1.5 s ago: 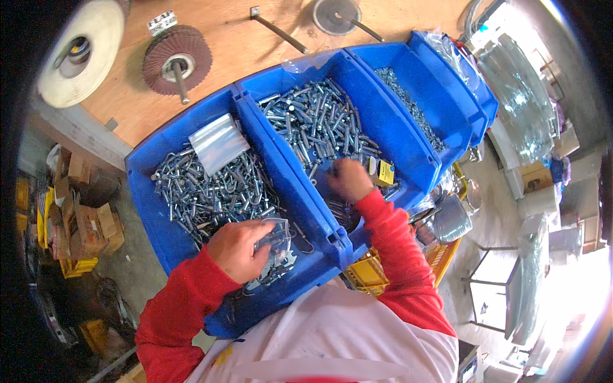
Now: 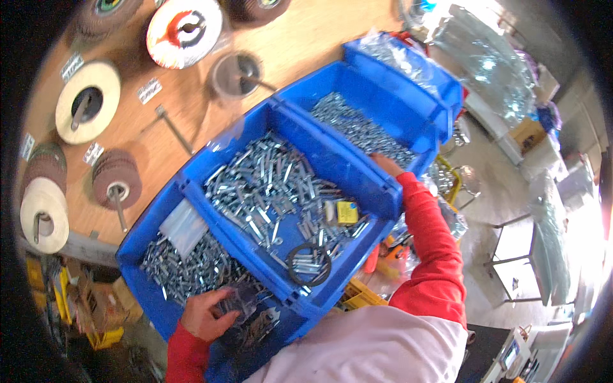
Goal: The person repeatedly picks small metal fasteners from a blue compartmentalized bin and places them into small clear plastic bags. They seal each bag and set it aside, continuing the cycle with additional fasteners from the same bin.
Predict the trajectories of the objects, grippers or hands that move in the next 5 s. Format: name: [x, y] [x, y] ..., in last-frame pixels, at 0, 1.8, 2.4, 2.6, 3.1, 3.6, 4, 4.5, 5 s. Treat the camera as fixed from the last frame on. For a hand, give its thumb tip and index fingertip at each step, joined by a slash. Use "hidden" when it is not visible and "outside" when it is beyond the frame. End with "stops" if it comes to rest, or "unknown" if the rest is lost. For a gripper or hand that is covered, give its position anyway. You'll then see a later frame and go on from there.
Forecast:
handful of small metal nuts: hidden [417, 182] [414, 176] [414, 173] [411, 167] [255, 298] [267, 283] hidden hidden
left hand: [234, 317]/[229, 292] [235, 317]/[231, 293] [233, 317]/[229, 295] [235, 317]/[231, 294] [238, 315]/[234, 293] [236, 311]/[239, 285] [235, 311]/[238, 288] [227, 312]/[232, 288] [227, 313]/[230, 289]
right hand: [368, 168]/[364, 161] [437, 168]/[414, 160] [388, 163]/[393, 163] [382, 172]/[387, 172] [408, 154]/[403, 155] [242, 299]/[241, 295] [276, 271]/[272, 275] [389, 94]/[394, 97] [377, 169]/[381, 168]

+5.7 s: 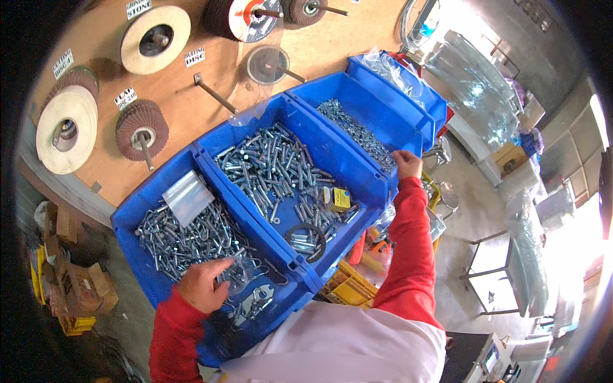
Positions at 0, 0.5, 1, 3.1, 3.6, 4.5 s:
small clear zip bag: [239, 271] [245, 275] [248, 274] [282, 274] [298, 287] hidden
handful of small metal nuts: hidden [260, 261] [233, 259] hidden hidden hidden
left hand: [226, 286]/[230, 263] [235, 283]/[240, 260] [236, 283]/[243, 261] [258, 274]/[253, 274] [261, 279]/[258, 270] [227, 230]/[221, 235]
right hand: [392, 152]/[391, 151] [252, 261]/[252, 257] [250, 245]/[230, 250] [294, 259]/[298, 257] [329, 274]/[327, 273] [275, 280]/[282, 210]

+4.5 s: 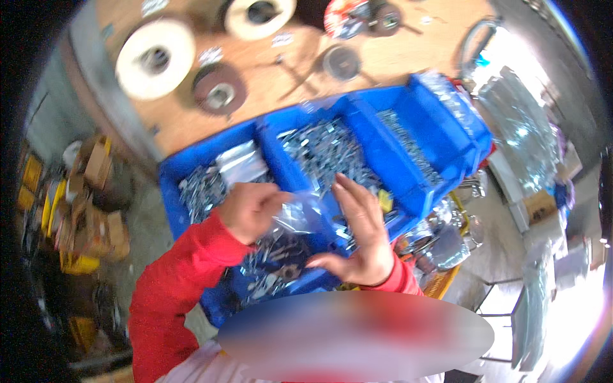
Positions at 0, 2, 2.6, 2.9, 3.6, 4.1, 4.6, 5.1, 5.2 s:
small clear zip bag: [299, 213] [264, 225] [245, 206] [241, 207] [258, 231] [258, 233] [249, 223] [260, 227] [257, 233]
bunch of metal hook bolts: hidden hidden hidden hidden [280, 253] [257, 238] hidden hidden hidden
bunch of metal hook bolts: hidden hidden hidden hidden hidden hidden hidden [274, 241] [259, 238]
left hand: [281, 198]/[271, 202] [250, 227]/[262, 206] [234, 215]/[241, 202] [235, 217]/[242, 210] [254, 248]/[257, 236] [252, 244]/[255, 221] [243, 232]/[251, 213] [253, 242]/[261, 217] [253, 242]/[261, 215]
right hand: [318, 251]/[343, 188] [282, 237]/[285, 239] [265, 277]/[263, 270] [253, 272]/[255, 268] [257, 259]/[257, 250] [269, 247]/[269, 242] [258, 276]/[257, 269] [276, 245]/[281, 231] [262, 244]/[262, 233]

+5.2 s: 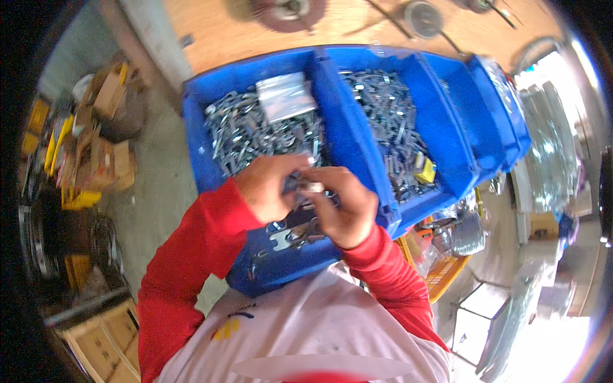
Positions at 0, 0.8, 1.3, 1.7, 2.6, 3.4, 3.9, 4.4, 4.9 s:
small clear zip bag: [298, 178] [316, 200] [318, 195] [320, 191] [321, 207] [311, 196] [293, 185] [291, 181] [285, 180]
bunch of straight steel bolts: hidden [373, 163] [407, 150] [327, 186] [330, 194] hidden hidden hidden hidden
left hand: [291, 187]/[307, 158] [300, 208]/[322, 178] [311, 204]/[326, 175] [318, 209]/[332, 188] [313, 218]/[305, 198] [301, 204]/[310, 185] [290, 189]/[298, 174] [290, 183]/[300, 168] [284, 181]/[290, 169]
right hand: [308, 193]/[313, 180] [374, 171]/[382, 168] [406, 156]/[399, 162] [318, 196]/[316, 178] [331, 215]/[346, 204] [487, 186]/[485, 182] [447, 171]/[444, 163] [470, 163]/[462, 159] [437, 166]/[436, 164]

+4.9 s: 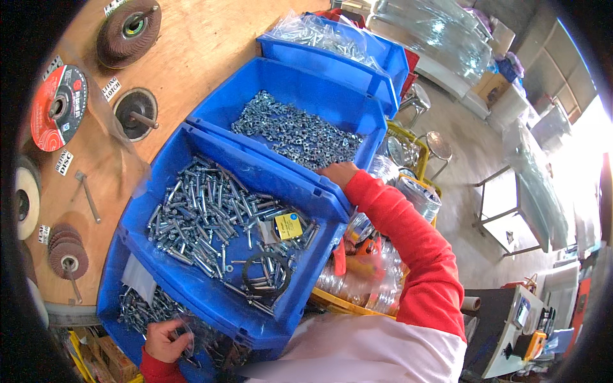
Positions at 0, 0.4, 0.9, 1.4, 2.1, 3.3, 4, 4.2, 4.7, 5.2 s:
small clear zip bag: [190, 335] [192, 334] [192, 335] [190, 336] [219, 329] [187, 343] [153, 368] [169, 379] outside outside
handful of small metal nuts: [344, 153] [345, 151] [347, 149] [360, 151] [217, 332] hidden hidden hidden hidden hidden
left hand: [189, 337]/[188, 323] [188, 338]/[186, 326] [190, 339]/[188, 325] [193, 339]/[189, 324] [215, 341]/[213, 319] [196, 358]/[191, 356] outside/[116, 375] [163, 382]/[151, 373] outside outside
right hand: [318, 183]/[318, 179] [326, 189]/[331, 186] [349, 140]/[342, 148] [400, 135]/[353, 129] [210, 299]/[214, 329] [190, 311]/[188, 303] [158, 359]/[160, 356] [161, 365]/[166, 361] [179, 381]/[180, 377] [177, 377]/[181, 372]

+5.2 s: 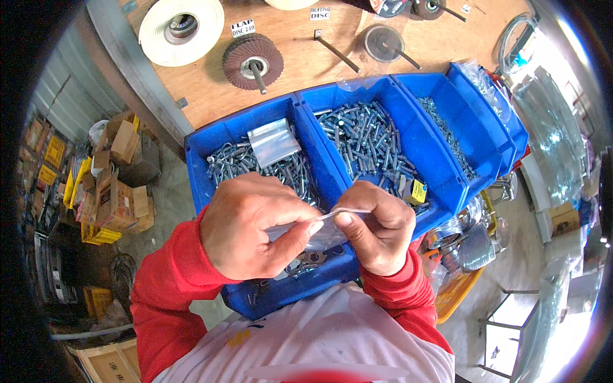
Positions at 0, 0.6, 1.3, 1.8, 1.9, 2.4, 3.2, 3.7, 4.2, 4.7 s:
small clear zip bag: [321, 234] [336, 219] [459, 179] hidden hidden hidden hidden hidden hidden hidden
small clear zip bag: hidden hidden [279, 135] [286, 139] [303, 158] [340, 231] [276, 252] [287, 246] [283, 178] [274, 171]
left hand: [308, 225]/[306, 226] [293, 212]/[298, 210] [295, 162]/[288, 152] [279, 135]/[271, 140] [297, 155]/[286, 165] [296, 273]/[313, 252] [305, 279]/[298, 279] [277, 254]/[275, 256] [266, 174]/[279, 161] [270, 186]/[273, 174]
right hand: [335, 215]/[341, 214] [366, 202]/[368, 207] [497, 155]/[488, 165] [471, 153]/[469, 148] [388, 204]/[402, 172] [375, 207]/[366, 203] [301, 278]/[311, 270] [316, 263]/[323, 268] [300, 219]/[304, 220] [325, 245]/[323, 238]

